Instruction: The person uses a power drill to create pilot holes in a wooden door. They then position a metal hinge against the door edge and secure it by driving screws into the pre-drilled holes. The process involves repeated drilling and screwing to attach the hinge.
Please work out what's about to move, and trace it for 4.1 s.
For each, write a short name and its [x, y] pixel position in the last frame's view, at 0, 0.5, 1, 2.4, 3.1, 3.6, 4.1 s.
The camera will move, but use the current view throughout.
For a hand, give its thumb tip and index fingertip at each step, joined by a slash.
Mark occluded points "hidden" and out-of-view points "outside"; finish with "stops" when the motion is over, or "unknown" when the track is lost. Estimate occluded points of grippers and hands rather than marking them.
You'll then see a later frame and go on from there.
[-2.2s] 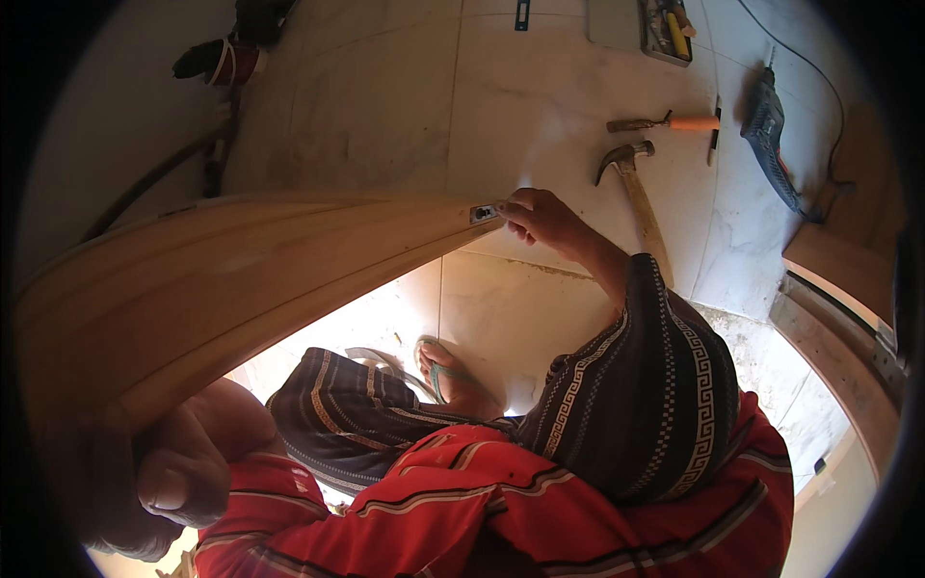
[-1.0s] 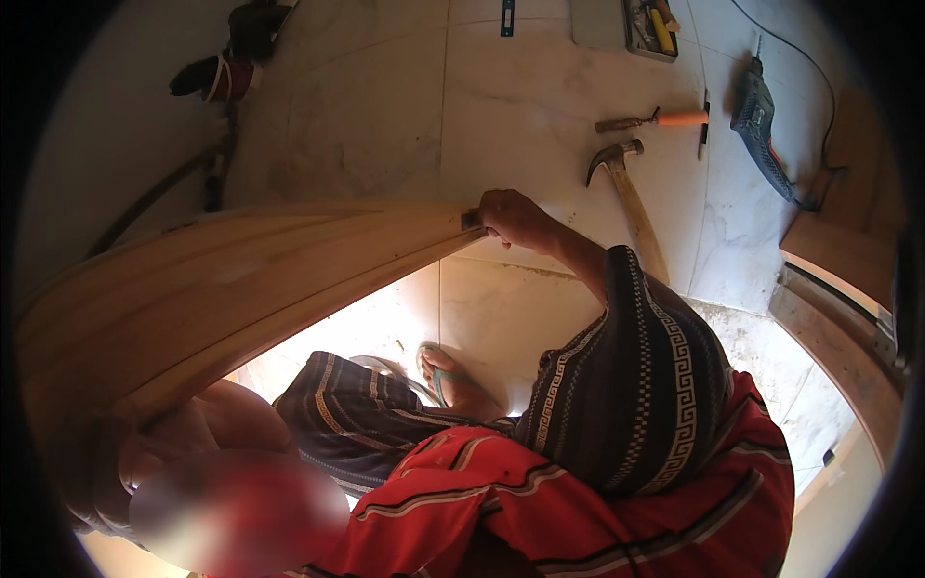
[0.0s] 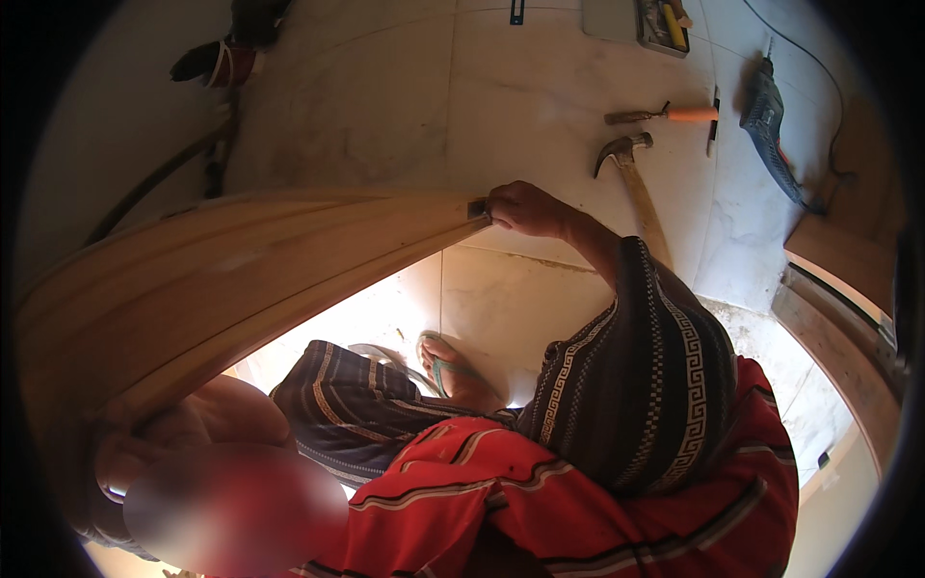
wooden panel door: [231, 292] [257, 274] [239, 273] [243, 297] [251, 273] [250, 262] [259, 248]
left hand: [194, 391]/[113, 411] [177, 385]/[99, 403] [174, 373]/[105, 388] [165, 402]/[115, 429] [163, 406]/[123, 438] [147, 394]/[111, 400] [131, 330]/[96, 313]
right hand: [492, 214]/[498, 222] [483, 214]/[489, 215] [493, 213]/[498, 225] [485, 204]/[496, 215] [499, 217]/[497, 218] [498, 213]/[501, 207] [483, 206]/[488, 196]

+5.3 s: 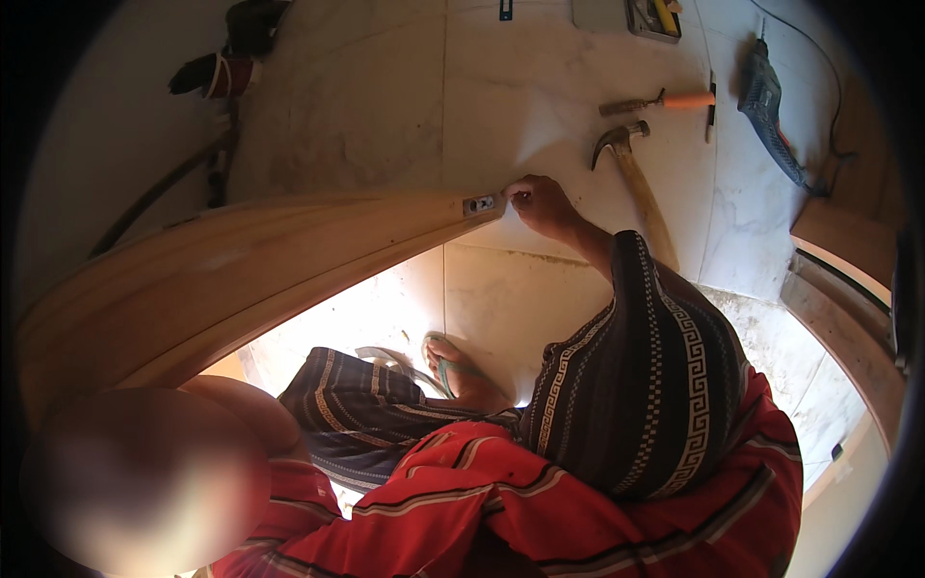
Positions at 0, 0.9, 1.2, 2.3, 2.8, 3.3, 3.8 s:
left hand: [97, 401]/[70, 373] [81, 419]/[63, 397] [80, 420]/[61, 404] [81, 429]/[52, 438] unknown
right hand: [516, 203]/[507, 194] [505, 207]/[513, 216] [492, 199]/[491, 203] [500, 216]/[489, 187] [472, 208]/[475, 194] [479, 211]/[465, 194] [483, 211]/[463, 198]

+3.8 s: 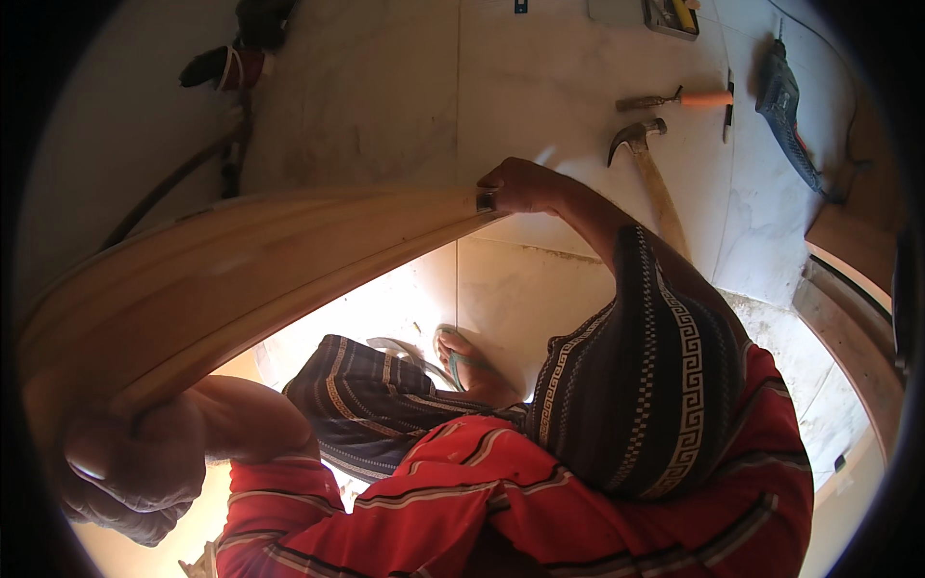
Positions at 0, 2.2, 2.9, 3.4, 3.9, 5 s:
wooden panel door: [231, 282] hidden hidden hidden [244, 143] [271, 182]
corded power drill: [779, 104] [779, 104] [779, 104] [780, 94] [814, 102] [596, 155]
right hand: [498, 205]/[479, 191] [676, 108]/[679, 99] [631, 150]/[638, 137] [741, 95]/[791, 92] [800, 107]/[825, 87] [627, 154]/[635, 142]

